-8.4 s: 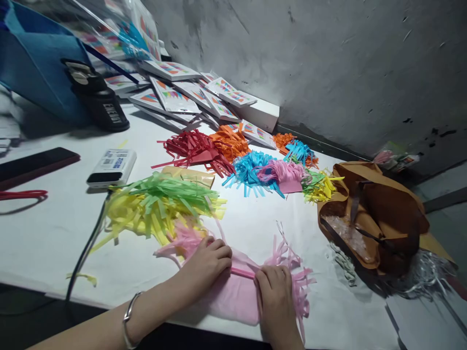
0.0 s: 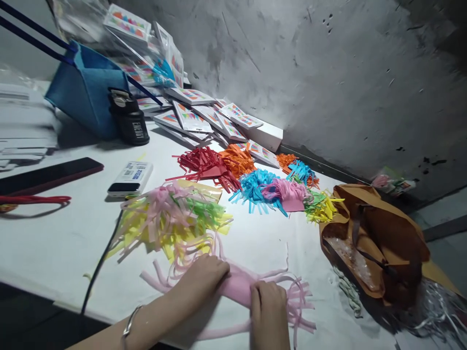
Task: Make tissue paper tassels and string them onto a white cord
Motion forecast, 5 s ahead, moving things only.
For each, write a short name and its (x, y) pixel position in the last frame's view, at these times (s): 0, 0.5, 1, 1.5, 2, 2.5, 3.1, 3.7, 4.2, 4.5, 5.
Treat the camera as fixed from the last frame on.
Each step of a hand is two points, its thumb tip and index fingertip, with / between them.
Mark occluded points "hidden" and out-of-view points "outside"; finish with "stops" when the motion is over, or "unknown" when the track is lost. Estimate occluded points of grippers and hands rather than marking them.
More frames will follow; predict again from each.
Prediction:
pink tissue paper tassel: (238, 286) (237, 278) (250, 284) (245, 282) (237, 293) (239, 291) (229, 293) (236, 296) (230, 293) (228, 294) (238, 295)
left hand: (223, 277)/(222, 282) (236, 264)/(232, 259) (227, 264)/(222, 273) (226, 283)/(235, 276) (218, 284)/(222, 297) (217, 275)/(217, 284) (225, 282)/(223, 293) (218, 279)/(217, 287) (226, 283)/(224, 295) (225, 284)/(224, 295) (222, 280)/(221, 291)
right hand: (256, 288)/(251, 296) (245, 304)/(237, 300) (304, 313)/(305, 306) (248, 297)/(239, 284) (255, 312)/(245, 301) (261, 287)/(257, 288) (235, 294)/(227, 301) (259, 299)/(253, 299) (236, 296)/(230, 302) (235, 292)/(227, 301) (258, 293)/(250, 300)

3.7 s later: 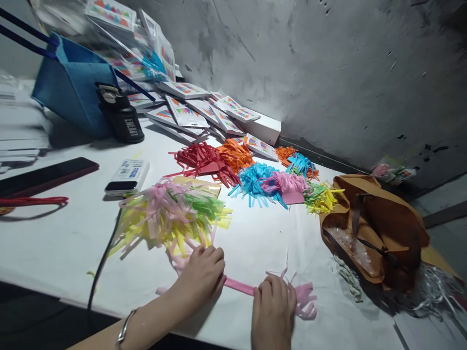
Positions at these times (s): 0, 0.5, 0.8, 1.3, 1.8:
left hand: (220, 270)/(220, 278) (228, 275)/(226, 286) (227, 275)/(226, 286) (225, 272)/(224, 282) (223, 273)/(223, 282)
right hand: (261, 288)/(255, 288) (238, 286)/(233, 291) (238, 283)/(230, 291) (260, 283)/(253, 289) (257, 285)/(251, 293)

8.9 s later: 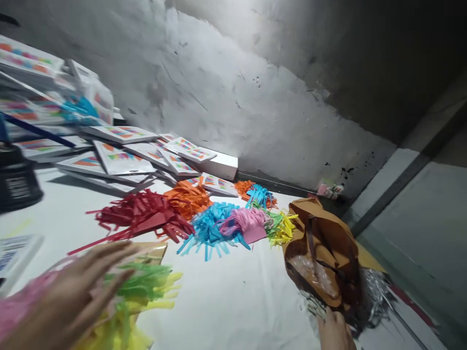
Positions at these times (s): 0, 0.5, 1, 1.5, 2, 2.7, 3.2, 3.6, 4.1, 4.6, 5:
stack of blue fringed tissue: (210, 227) (210, 227) (217, 219) (220, 222) (220, 226) (220, 227) (221, 227) (220, 225) (219, 205) (218, 180) (218, 210)
blue fringed tissue sheet: hidden hidden hidden hidden hidden hidden hidden hidden (246, 231) (264, 256) (257, 281)
stack of pink fringed tissue: (247, 225) (247, 225) (247, 225) (247, 225) (247, 225) (247, 225) (247, 225) (247, 225) (257, 220) (249, 227) (249, 227)

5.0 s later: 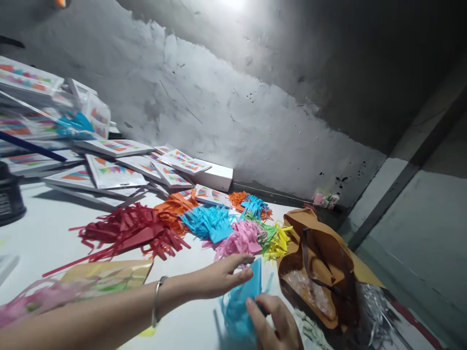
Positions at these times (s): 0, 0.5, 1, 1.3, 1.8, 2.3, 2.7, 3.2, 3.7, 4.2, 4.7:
blue fringed tissue sheet: (244, 303) outside outside outside outside outside outside outside outside outside outside
left hand: (254, 275)/(255, 262) (247, 337)/(234, 339) outside outside outside outside outside outside outside outside outside
right hand: (261, 316)/(246, 302) outside outside outside outside outside outside outside outside outside outside

